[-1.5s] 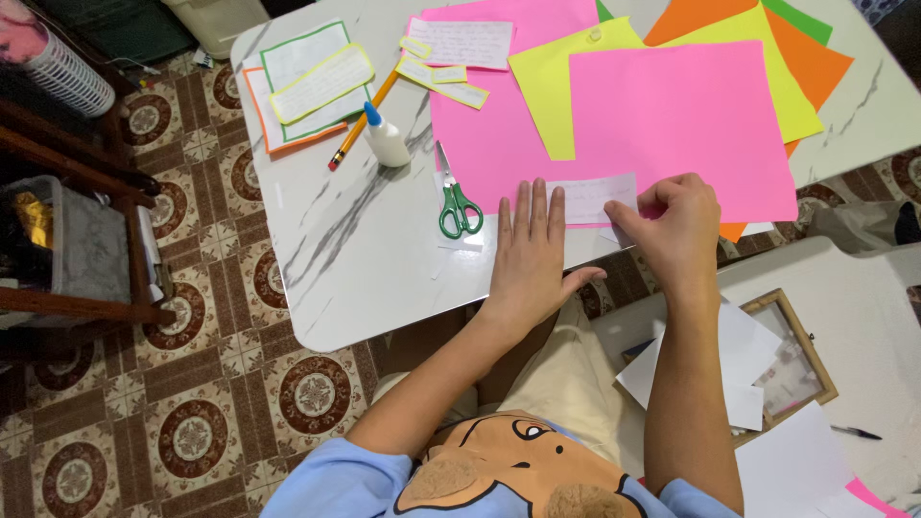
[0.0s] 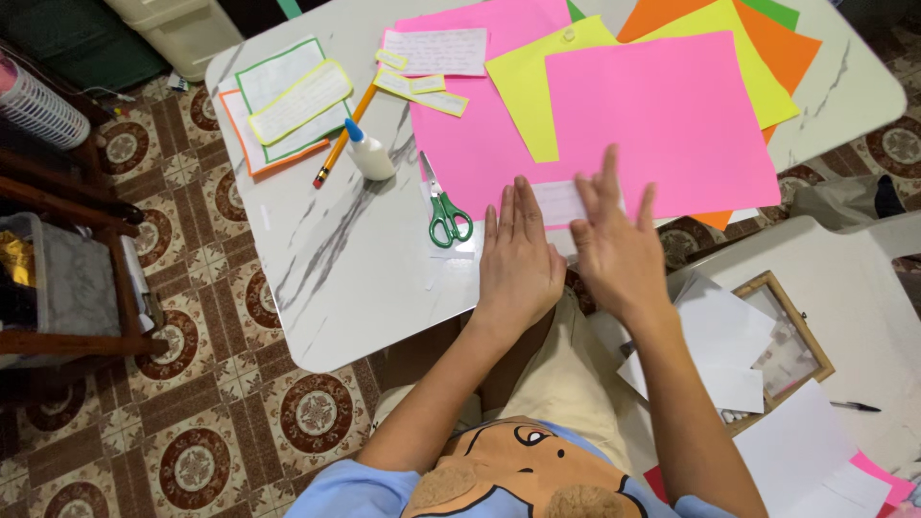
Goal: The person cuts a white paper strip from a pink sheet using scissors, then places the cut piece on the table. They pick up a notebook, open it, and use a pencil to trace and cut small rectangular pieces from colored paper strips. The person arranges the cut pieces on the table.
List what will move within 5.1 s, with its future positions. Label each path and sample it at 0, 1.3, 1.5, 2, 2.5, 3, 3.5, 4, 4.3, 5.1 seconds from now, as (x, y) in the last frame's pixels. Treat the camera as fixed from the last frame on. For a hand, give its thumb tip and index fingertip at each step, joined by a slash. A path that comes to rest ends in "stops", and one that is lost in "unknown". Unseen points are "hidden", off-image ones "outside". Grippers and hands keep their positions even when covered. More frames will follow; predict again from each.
pink paper sheet: (651, 127) (651, 127) (651, 127) (651, 127) (651, 127) (651, 127) (651, 127) (641, 141) (634, 136) (720, 90)
white handwritten paper strip: (561, 201) (561, 201) (561, 201) (561, 201) (561, 201) (561, 201) (561, 201) (575, 217) (569, 211) (619, 236)
left hand: (552, 251)/(518, 185) (560, 242)/(530, 191) (549, 235)/(528, 182) (548, 244)/(516, 173) (581, 246)/(577, 172) (592, 216)/(586, 185) (587, 203)/(545, 146) (582, 182)/(543, 150) (567, 157)/(544, 150) (583, 115)/(574, 142)
right hand: (569, 218)/(616, 149) (625, 222)/(605, 201) (564, 261)/(580, 167) (597, 250)/(651, 164) (584, 232)/(642, 142) (719, 191)/(718, 195) (750, 203)/(741, 210) (711, 192)/(704, 199) (764, 150)/(772, 182) (912, 29)/(914, 3)

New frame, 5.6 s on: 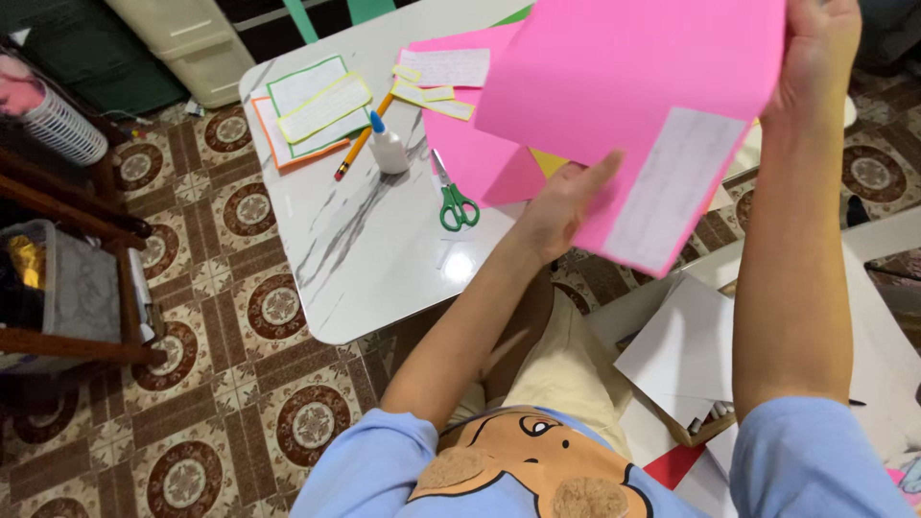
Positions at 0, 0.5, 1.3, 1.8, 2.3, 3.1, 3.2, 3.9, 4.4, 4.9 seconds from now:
pink paper sheet: (633, 86) (548, 111) (551, 122) (555, 117) (580, 152) (593, 157) (596, 152) (600, 145) stops
white handwritten paper strip: (673, 189) (620, 173) (605, 187) (592, 208) (577, 233) (511, 186) (515, 179) (528, 172) stops
green-handled scissors: (452, 196) (452, 196) (443, 183) (517, 132) (755, 165) (640, 227) (618, 237) (593, 268) (587, 256) (588, 255)
left hand: (612, 151)/(630, 150) (561, 171)/(574, 171) (586, 176)/(586, 170) (569, 171)/(579, 172) (559, 213)/(563, 212) (517, 188)/(538, 175) (521, 183)/(542, 170) (527, 176)/(554, 164) stops
right hand: outside (517, 136)/(514, 139) (471, 203)/(474, 190) (541, 163)/(554, 148) (713, 185)/(699, 184) (614, 248)/(615, 244) (600, 272)/(594, 266) (595, 293)/(575, 304) (588, 282)/(569, 292) (590, 281)/(572, 292)

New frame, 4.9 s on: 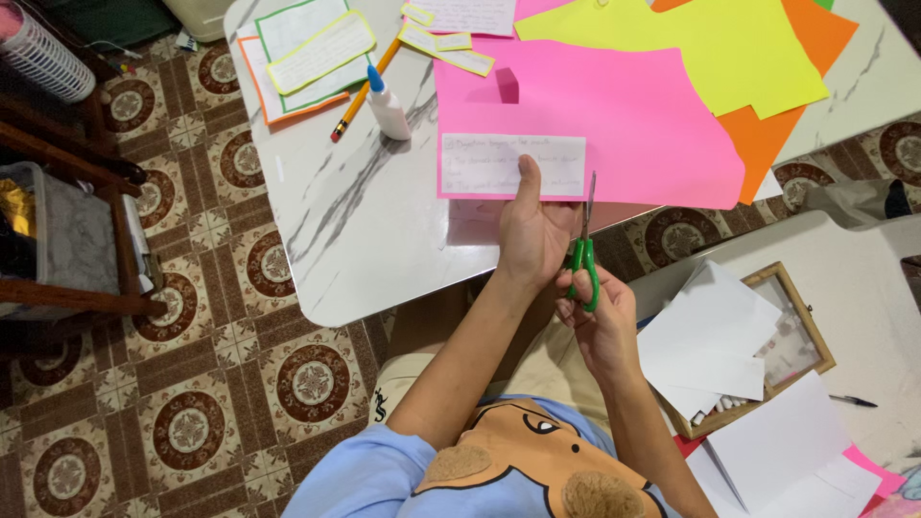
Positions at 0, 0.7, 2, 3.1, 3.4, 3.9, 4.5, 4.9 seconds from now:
pink paper sheet: (597, 124) (595, 123) (600, 132) (607, 138) (611, 141) (613, 140) (615, 150) (614, 149)
white handwritten paper strip: (512, 164) (511, 166) (516, 174) (522, 179) (525, 183) (524, 183) (525, 190) (525, 191)
left hand: (521, 160)/(557, 142) (521, 160)/(551, 140) (527, 169)/(561, 153) (530, 173)/(568, 162) (533, 176)/(568, 162) (533, 177)/(570, 163) (534, 186)/(568, 172) (534, 186)/(568, 172)

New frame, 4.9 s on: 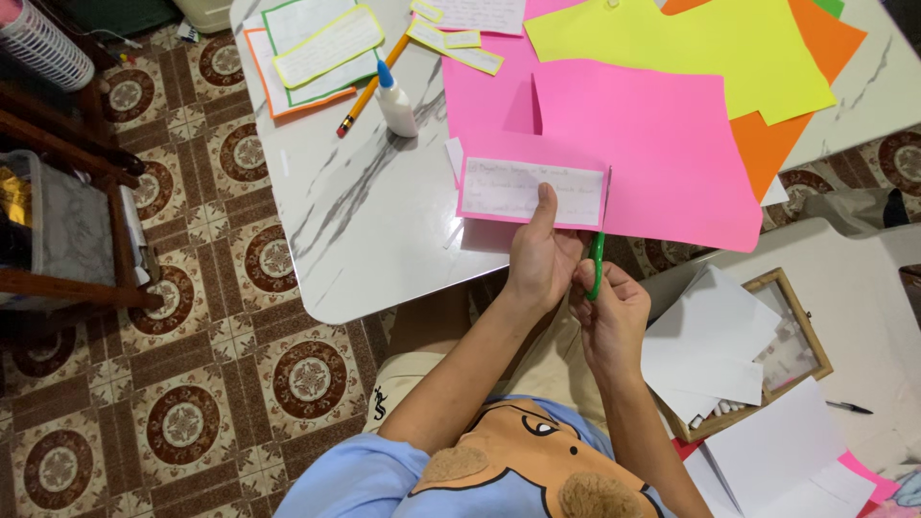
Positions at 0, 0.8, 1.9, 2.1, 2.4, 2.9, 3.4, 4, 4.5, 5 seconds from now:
pink paper sheet: (623, 152) (628, 153) (606, 144) (583, 140) (548, 188) (564, 190) (570, 176) (584, 175) (584, 167) (589, 167)
white handwritten paper strip: (532, 191) (534, 194) (494, 104) (478, 70) (493, 93) (513, 82) (510, 88) (524, 81) (515, 82) (518, 87)
green-handled scissors: (600, 237) (602, 233) (761, 181) (736, 128) (598, 182) (541, 240) (542, 241) (551, 238) (553, 234) (559, 229)
left hand: (542, 186)/(576, 173) (544, 188)/(578, 181) (542, 146)/(545, 139) (517, 108)/(522, 105) (510, 130)/(506, 129) (525, 103)/(501, 90) (525, 103)/(517, 90) (548, 122)/(525, 86) (540, 123)/(525, 96) (548, 155)/(533, 99)
right hand: (590, 266)/(581, 278) (593, 259)/(583, 275) (730, 233)/(688, 236) (713, 173)/(663, 177) (604, 224)/(565, 229) (553, 263)/(530, 280) (560, 266)/(527, 279) (563, 266)/(534, 277) (564, 262)/(537, 276) (576, 259)/(545, 271)

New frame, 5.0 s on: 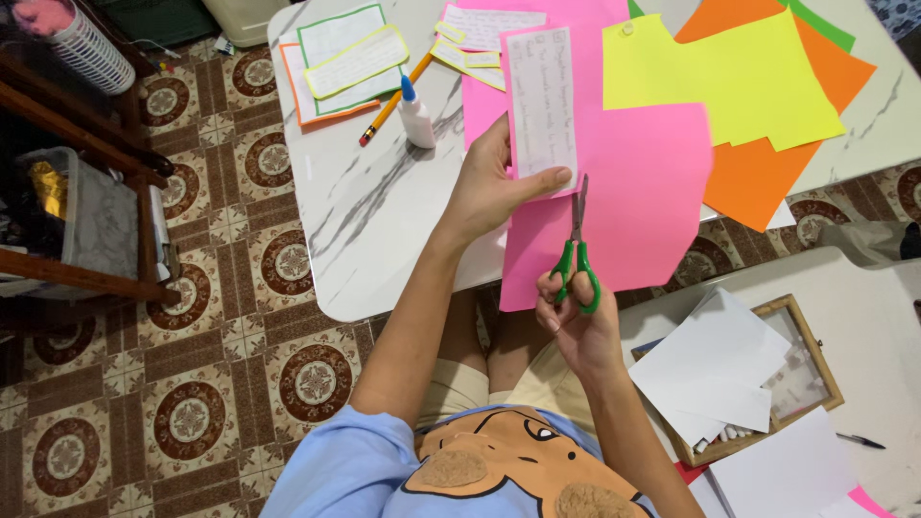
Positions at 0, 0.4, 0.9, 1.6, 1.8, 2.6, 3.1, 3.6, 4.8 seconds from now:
white handwritten paper strip: (543, 109) (533, 109) (531, 111) (532, 111) (530, 112) (531, 112) (538, 118) (538, 120) (548, 134)
left hand: (568, 174)/(556, 121) (558, 174)/(546, 121) (557, 176)/(546, 124) (557, 179)/(545, 128) (557, 180)/(545, 130) (556, 179)/(545, 130) (564, 188)/(552, 134) (561, 189)/(555, 131) (565, 200)/(560, 140)

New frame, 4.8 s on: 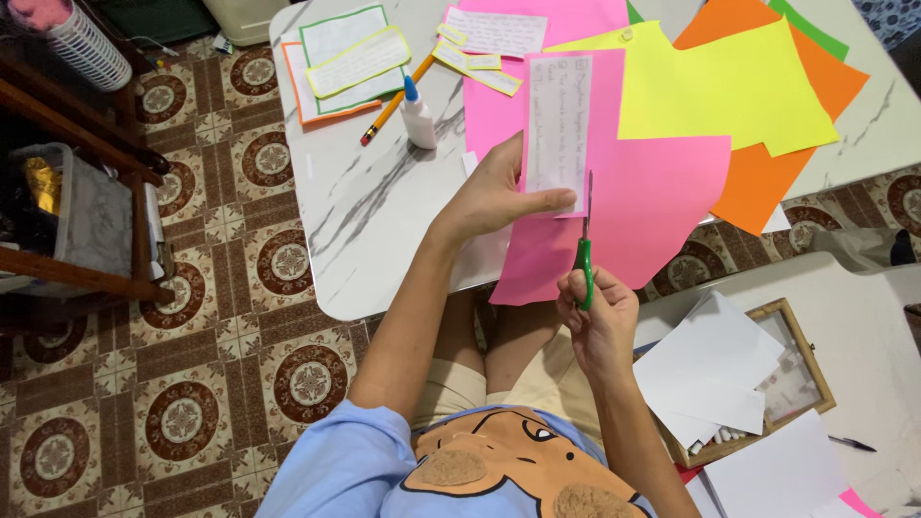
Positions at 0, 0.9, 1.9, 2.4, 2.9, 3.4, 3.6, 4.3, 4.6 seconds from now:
pink paper sheet: (616, 201) (629, 203) (634, 208) (633, 208) (638, 213) stops
white handwritten paper strip: (557, 134) (576, 136) (585, 149) (580, 152) (590, 155) (594, 159) (593, 159) (598, 170) (594, 171)
green-handled scissors: (584, 245) (590, 242) (596, 243) (593, 241) (596, 247) (599, 251) (598, 251) (603, 258) (607, 239)
left hand: (572, 200)/(568, 141) (578, 141)/(573, 150) (588, 154)/(583, 162) (585, 152)/(586, 163) (592, 159)/(589, 161) (594, 165)/(591, 166) (592, 166)/(590, 168) (596, 177)/(594, 179) (593, 175)/(600, 175)
right hand: (580, 274)/(569, 285) (583, 272)/(575, 280) (586, 270)/(578, 278) (583, 269)/(575, 280) (584, 267)/(578, 279) stops

